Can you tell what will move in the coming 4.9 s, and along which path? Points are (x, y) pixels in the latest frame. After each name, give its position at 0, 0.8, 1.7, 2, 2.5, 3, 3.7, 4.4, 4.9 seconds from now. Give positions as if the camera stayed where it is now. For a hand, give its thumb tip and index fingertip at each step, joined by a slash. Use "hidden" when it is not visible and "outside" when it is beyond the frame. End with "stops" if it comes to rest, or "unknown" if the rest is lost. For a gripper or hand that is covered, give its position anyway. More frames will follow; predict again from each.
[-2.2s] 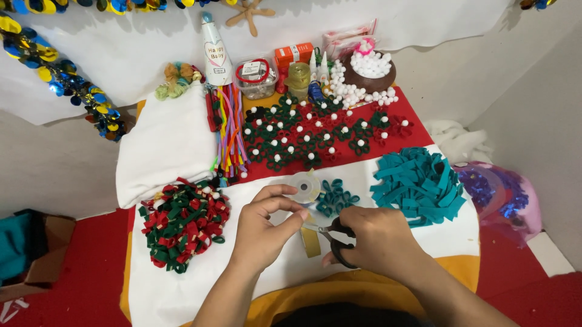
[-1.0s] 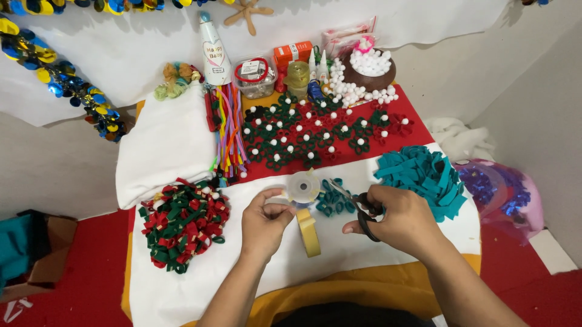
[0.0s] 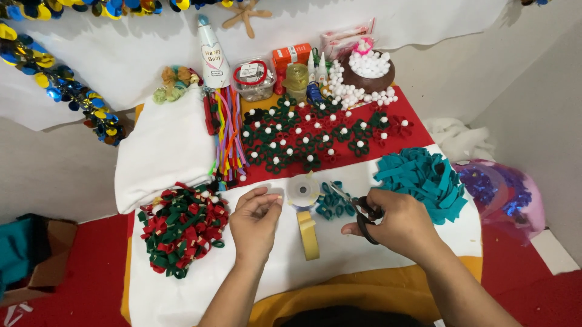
black-handled scissors: (358, 209) (358, 209) (361, 207) (360, 207) (359, 208) (358, 208) (359, 215) (347, 244) (349, 243)
left hand: (280, 203)/(278, 195) (285, 209)/(269, 186) (290, 209)/(271, 183) (293, 209)/(273, 179) (293, 206)/(271, 180) (293, 205)/(269, 185) (310, 249)/(288, 210) (302, 238)/(292, 206) (306, 237)/(309, 209)
right hand: (347, 228)/(365, 213) (347, 230)/(365, 215) (348, 225)/(367, 212) (349, 225)/(368, 213) (349, 227)/(369, 214) (349, 228)/(367, 215) (355, 242)/(370, 209) (339, 263)/(358, 253) (340, 260)/(363, 252)

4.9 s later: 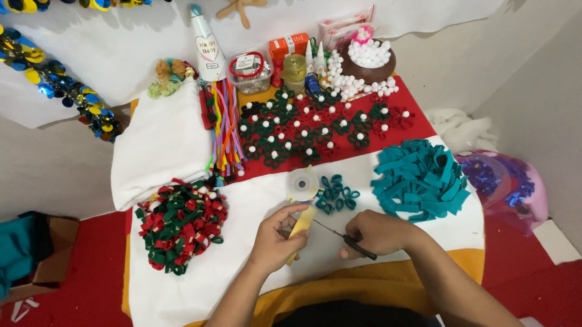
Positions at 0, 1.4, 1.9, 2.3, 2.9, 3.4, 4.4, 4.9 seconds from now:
black-handled scissors: (349, 241) (340, 231) (338, 232) (338, 229) (337, 229) (337, 229) (328, 227) (330, 224)
left hand: (306, 235)/(309, 207) (307, 236)/(307, 202) (308, 237)/(302, 211) (306, 235)/(302, 209) (307, 231)/(304, 210) (303, 230)/(293, 207) (300, 235)/(292, 209) (301, 236)/(289, 216)
right hand: (340, 257)/(364, 250) (328, 242)/(349, 246) (324, 242)/(346, 249) (326, 239)/(347, 245) (326, 238)/(346, 244) (325, 239)/(352, 246) (317, 235)/(339, 245) (319, 237)/(340, 239)

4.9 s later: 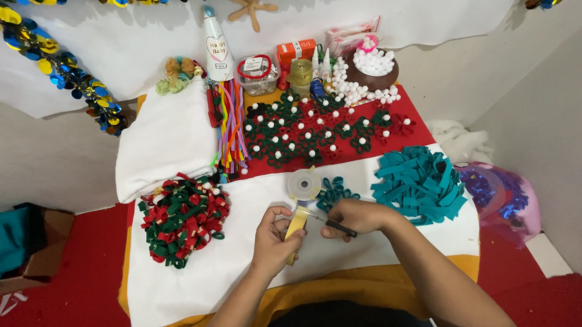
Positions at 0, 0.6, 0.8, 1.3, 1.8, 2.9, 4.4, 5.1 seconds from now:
black-handled scissors: (331, 223) (331, 222) (331, 221) (331, 223) (331, 223) (332, 224) (336, 233) (335, 241)
yellow tape roll: (294, 233) (295, 234) (295, 234) (295, 234) (295, 235) (295, 235) (278, 236) (282, 238)
left hand: (302, 234)/(290, 214) (302, 235)/(291, 214) (302, 235)/(290, 214) (302, 236)/(290, 215) (302, 236)/(290, 215) (301, 237)/(290, 216) (292, 229)/(293, 223) (297, 239)/(300, 239)
right hand: (320, 236)/(340, 238) (322, 235)/(341, 236) (322, 233)/(343, 237) (321, 235)/(342, 237) (322, 237)/(342, 236) (325, 239)/(346, 236) (336, 263)/(356, 240) (334, 275)/(354, 243)

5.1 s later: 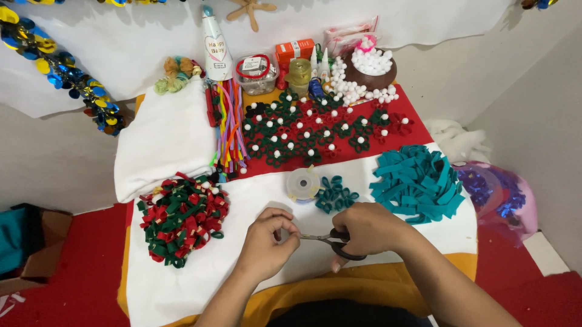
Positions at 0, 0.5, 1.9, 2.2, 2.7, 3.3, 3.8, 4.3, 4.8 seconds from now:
black-handled scissors: (333, 241) (330, 243) (329, 240) (329, 241) (336, 228) (347, 222) (349, 223) (350, 224) (352, 226)
small piece of yellow tape: hidden hidden (304, 221) (303, 222) (298, 214) (307, 209) (303, 201) stops
small piece of yellow tape: hidden hidden (309, 216) (307, 217) (319, 201) (331, 193) (336, 195) stops
left hand: (295, 239)/(298, 239) (287, 228)/(292, 224) (277, 220)/(300, 220) (276, 219)/(298, 219) (290, 219)/(294, 214) (306, 218)/(307, 209) (301, 204)/(299, 200) stops
right hand: (333, 275)/(352, 242) (332, 275)/(352, 245) (322, 253)/(334, 257) (320, 255)/(337, 257) (324, 243)/(338, 241) (335, 238)/(350, 235) (338, 241)/(353, 235) (339, 242)/(355, 236) (342, 246)/(356, 239)

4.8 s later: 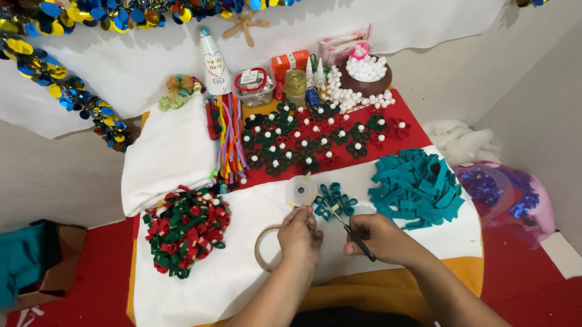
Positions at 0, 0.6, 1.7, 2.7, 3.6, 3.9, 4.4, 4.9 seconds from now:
black-handled scissors: (351, 233) (350, 233) (343, 249) (343, 241) stops
small piece of yellow tape: (335, 207) (332, 209) hidden (326, 223) (320, 220) (317, 217) (317, 201) (315, 201)
left hand: (301, 208)/(301, 205) (295, 218)/(297, 210) (291, 205)/(302, 201) (290, 219)/(323, 221) (289, 221)/(318, 217) (289, 219)/(315, 214) (286, 220)/(295, 204) (285, 220)/(296, 206)
right hand: (341, 253)/(356, 246) (340, 255)/(357, 245) (356, 261)/(346, 236) (345, 233)/(347, 226) (326, 220)/(324, 226) (323, 220)/(323, 226) (323, 203)/(322, 208) (320, 202)/(323, 209)

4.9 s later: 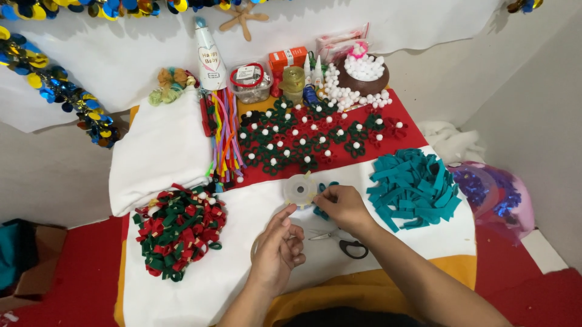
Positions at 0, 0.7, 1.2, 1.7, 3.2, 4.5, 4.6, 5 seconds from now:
black-handled scissors: (340, 239) (340, 239) (341, 237) (360, 200) (358, 199) (328, 251) stops
yellow tape roll: (266, 252) (266, 252) (266, 252) (271, 241) (299, 243) (293, 245) stops
left hand: (285, 219)/(295, 204) (269, 223)/(276, 213) (277, 262)/(274, 258) (288, 257)/(286, 249) (305, 258)/(303, 249) (302, 248)/(300, 240) (302, 249)/(301, 245) (302, 249)/(298, 238)
right hand: (318, 200)/(321, 207) (334, 208)/(343, 215) (359, 248)/(348, 225) (366, 218)/(368, 191) (341, 214)/(358, 183) (320, 256)/(337, 266) stops

